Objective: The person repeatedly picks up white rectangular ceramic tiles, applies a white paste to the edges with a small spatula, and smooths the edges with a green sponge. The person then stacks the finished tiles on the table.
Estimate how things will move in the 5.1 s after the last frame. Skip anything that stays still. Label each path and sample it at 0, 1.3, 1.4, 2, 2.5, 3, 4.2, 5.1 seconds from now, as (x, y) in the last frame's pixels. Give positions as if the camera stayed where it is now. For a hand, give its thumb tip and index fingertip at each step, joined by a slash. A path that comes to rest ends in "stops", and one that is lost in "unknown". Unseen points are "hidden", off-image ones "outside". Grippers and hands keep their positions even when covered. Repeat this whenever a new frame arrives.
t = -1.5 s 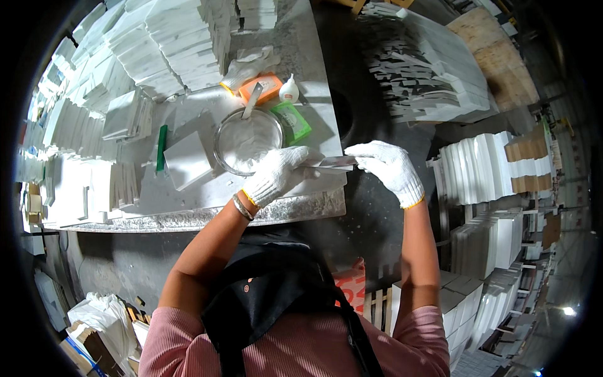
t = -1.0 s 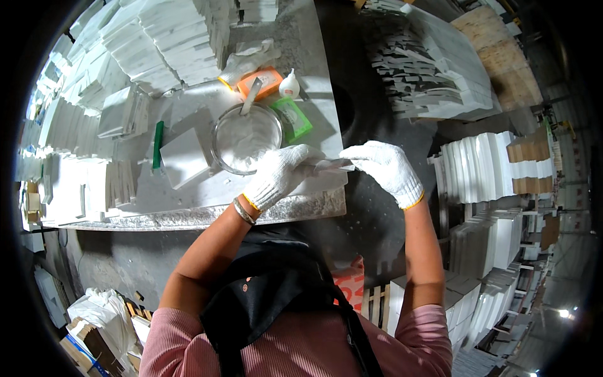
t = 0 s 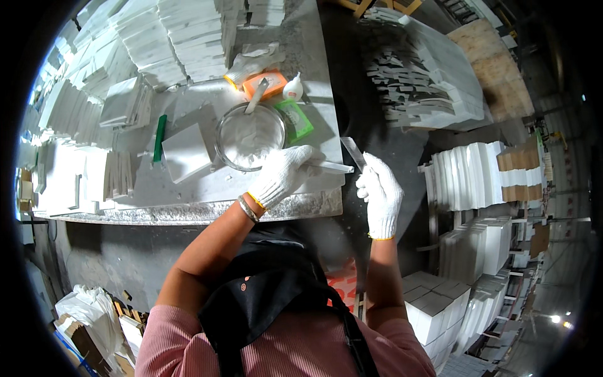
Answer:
white square tile: (323, 167) (320, 166) (318, 163) (321, 178) (319, 179) (320, 182) (313, 181) (323, 175)
flat metal scraper blade: (353, 153) (348, 154) (322, 164) (363, 187) (333, 169) (339, 176) (331, 175) (351, 203)
left hand: (310, 169)/(318, 157) (313, 169)/(316, 157) (310, 165)/(315, 155) (331, 162)/(343, 140) (316, 203)/(316, 160) (316, 203)/(317, 161) (319, 203)/(316, 155) (340, 226)/(331, 166)
right hand: (367, 171)/(364, 156) (352, 175)/(353, 159) (337, 185)/(337, 166) (370, 198)/(368, 192) (350, 178)/(344, 166) (355, 190)/(351, 175) (339, 190)/(340, 175) (357, 226)/(360, 205)

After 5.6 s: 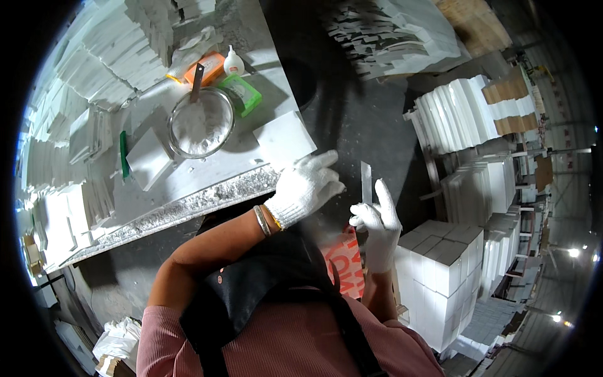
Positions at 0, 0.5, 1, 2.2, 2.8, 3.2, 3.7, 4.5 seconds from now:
white square tile: (285, 141) (285, 141) (285, 141) (303, 146) (287, 152) (283, 155) (284, 146) (288, 147)
flat metal scraper blade: (367, 184) (353, 176) (224, 139) (219, 137) stops
green sponge block: (239, 94) (239, 94) (239, 94) (239, 94) (239, 94) (239, 94) (290, 89) (319, 140)
left hand: (334, 189)/(335, 156) (315, 172)/(312, 180) (281, 207)/(282, 186) (294, 154)/(291, 138) (296, 185)/(300, 137) (301, 182)/(283, 133) (290, 177)/(278, 127) (288, 171)/(282, 130)
right hand: (364, 208)/(377, 185) (360, 199)/(358, 177) (239, 126)/(242, 112) (328, 141)/(326, 129) (284, 112)/(285, 88) (255, 111)/(252, 85) (297, 103)/(302, 79) (324, 149)/(328, 127)

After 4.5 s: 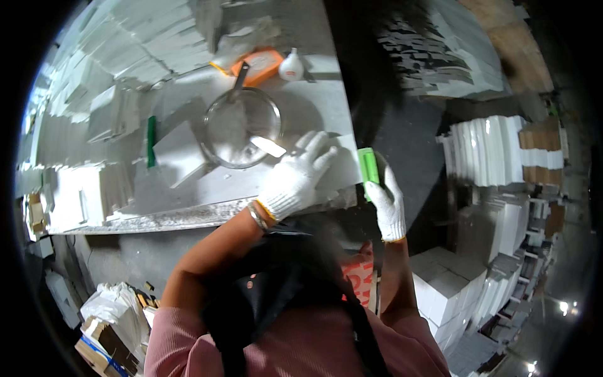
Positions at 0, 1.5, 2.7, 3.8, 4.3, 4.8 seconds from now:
white square tile: (334, 168) (339, 164) (338, 181) (339, 178) (339, 181) (337, 167)
green sponge block: (369, 172) (368, 162) (371, 163) (371, 161) (367, 178) (389, 170)
left hand: (330, 192)/(333, 150) (326, 194)/(333, 152) (332, 205)/(340, 153) (333, 203)/(339, 149) (332, 203)/(340, 150) (317, 185)/(334, 165)
right hand: (370, 179)/(377, 155) (368, 172)/(372, 151) (370, 172)/(378, 156) (367, 170)/(377, 154) (364, 182)/(379, 162) (391, 175)/(390, 161)

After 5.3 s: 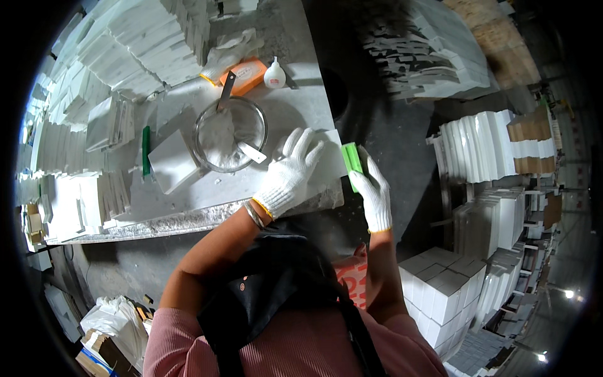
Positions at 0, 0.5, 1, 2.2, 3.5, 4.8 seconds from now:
white square tile: (318, 157) (314, 170) (319, 193) (326, 193) (348, 201) (94, 183)
green sponge block: (353, 165) (365, 153) (332, 129) (309, 145) stops
left hand: (320, 185)/(319, 144) (317, 196)/(314, 148) (318, 223)/(313, 173) (324, 232)/(307, 164) (323, 210)/(331, 192) (102, 216)/(99, 190)
right hand: (355, 172)/(360, 150) (368, 155)/(372, 138) (339, 133)/(344, 115) (388, 183)/(365, 176) (365, 209)/(358, 193) (336, 157)/(329, 153)

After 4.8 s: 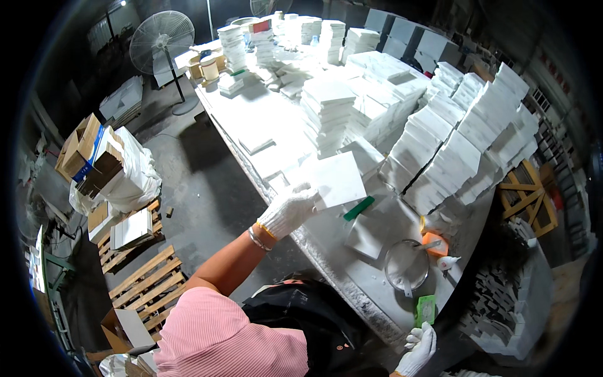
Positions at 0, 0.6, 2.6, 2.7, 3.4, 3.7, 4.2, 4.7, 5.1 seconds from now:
white square tile: (338, 180) (330, 82) (332, 88) stops
white square tile: (368, 237) (368, 237) (368, 237) (368, 237) (366, 275) (383, 307) (387, 313) (381, 314) (382, 321)
left hand: (313, 194)/(321, 178) (317, 80)/(318, 74) (351, 264)/(361, 224) (353, 262)/(364, 221) (351, 296)/(377, 249) (365, 317)/(393, 293) (370, 308)/(381, 293) (370, 307)/(375, 307) (375, 302)/(380, 312)
right hand: (430, 328)/(426, 323) (423, 331)/(421, 323) (410, 342)/(404, 338) (409, 344)/(403, 340) (398, 322)/(394, 313) (387, 320)/(386, 314) (389, 326)/(390, 321) (427, 318)/(416, 311) (400, 325)/(396, 320)

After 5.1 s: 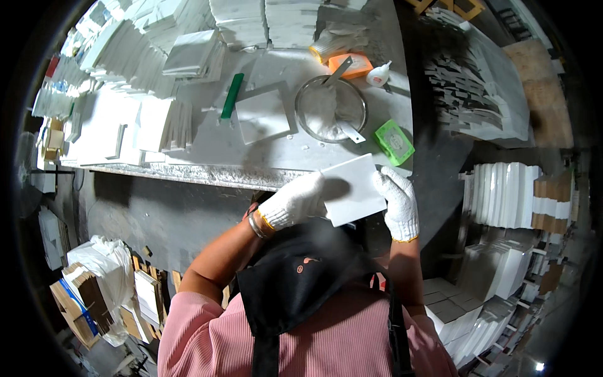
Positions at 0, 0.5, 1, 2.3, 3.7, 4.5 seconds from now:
white square tile: (353, 189) (345, 172) (345, 190) (329, 188) (172, 201) (108, 151)
left hand: (326, 179)/(344, 180) (328, 185)/(338, 170) (296, 170)/(336, 181) (301, 179)/(324, 175) (175, 223)/(181, 209) (106, 159)/(112, 157)
right hand: (379, 177)/(371, 173) (366, 199)/(361, 193) (366, 201)/(361, 194) (356, 208)/(365, 186) (262, 193)/(258, 183) (274, 182)/(272, 175)

